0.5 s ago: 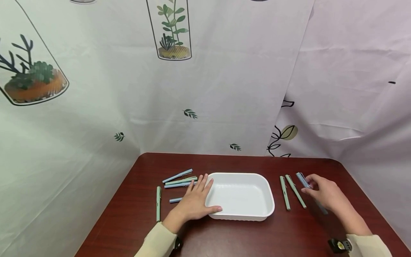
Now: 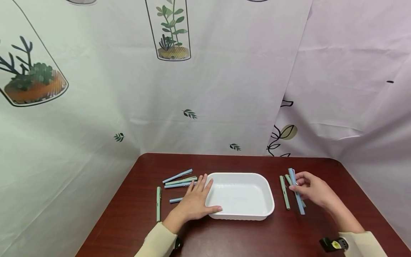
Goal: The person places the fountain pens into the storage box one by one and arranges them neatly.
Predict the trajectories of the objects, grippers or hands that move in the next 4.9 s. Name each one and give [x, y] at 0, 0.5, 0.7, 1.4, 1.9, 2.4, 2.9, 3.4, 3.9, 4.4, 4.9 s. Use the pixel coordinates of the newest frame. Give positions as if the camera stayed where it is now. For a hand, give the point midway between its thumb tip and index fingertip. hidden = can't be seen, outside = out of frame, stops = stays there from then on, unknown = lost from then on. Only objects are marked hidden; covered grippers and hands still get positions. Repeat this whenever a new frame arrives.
light blue fountain pen: [297, 191] [282, 190] [276, 189] [260, 189] [247, 190] [235, 192] [228, 193] [221, 195] stops
right hand: [292, 186] [278, 184] [271, 183] [257, 181] [243, 184] [231, 187] [224, 190] [217, 194] [216, 196] [217, 198] [221, 195]

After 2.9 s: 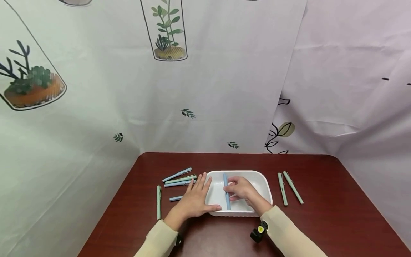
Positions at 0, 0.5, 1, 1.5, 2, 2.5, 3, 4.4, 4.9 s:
light blue fountain pen: [227, 191] [219, 193] stops
right hand: [223, 188] [216, 192] [214, 194] [216, 195] [220, 193] [231, 187] [248, 177] [286, 176] [291, 181]

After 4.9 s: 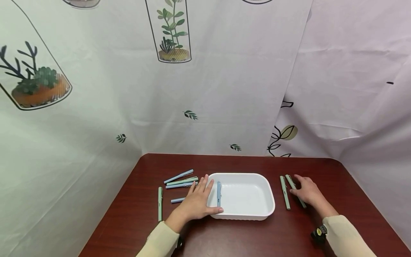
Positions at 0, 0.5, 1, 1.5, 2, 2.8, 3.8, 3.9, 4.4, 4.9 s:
light green fountain pen: [296, 191] [296, 191] [298, 190] [300, 188] [297, 187] [283, 187] [265, 188] [263, 189] [254, 191] [248, 192]
right hand: [294, 184] [294, 186] [295, 187] [297, 185] [293, 184] [279, 184] [261, 186] [259, 186] [250, 188] [244, 190]

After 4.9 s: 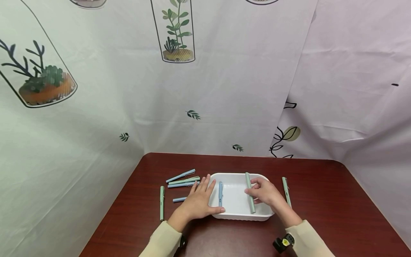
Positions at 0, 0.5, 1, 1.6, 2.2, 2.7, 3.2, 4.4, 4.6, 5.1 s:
light green fountain pen: [250, 193] [244, 193] [237, 196] [230, 196] [227, 197] stops
right hand: [246, 190] [240, 192] [233, 194] [227, 197] [224, 198] [224, 198] [229, 197] [259, 181] [265, 180] [277, 180]

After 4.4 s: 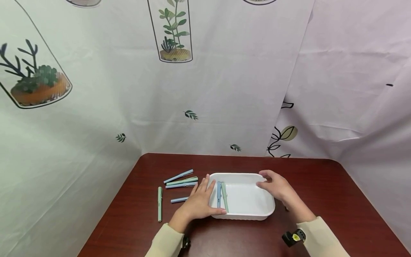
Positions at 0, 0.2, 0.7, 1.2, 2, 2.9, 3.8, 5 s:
right hand: [258, 181] [263, 180] [275, 179] [284, 181] [286, 187] [284, 192] [286, 189] [277, 188]

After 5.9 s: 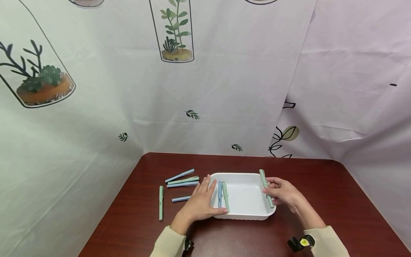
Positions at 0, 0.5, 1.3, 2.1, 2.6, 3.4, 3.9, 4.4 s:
light green fountain pen: [266, 188] [257, 189] [243, 194] [235, 196] [233, 197] stops
right hand: [263, 188] [253, 188] [239, 195] [231, 199] [229, 199] [228, 202] [231, 202] [240, 194]

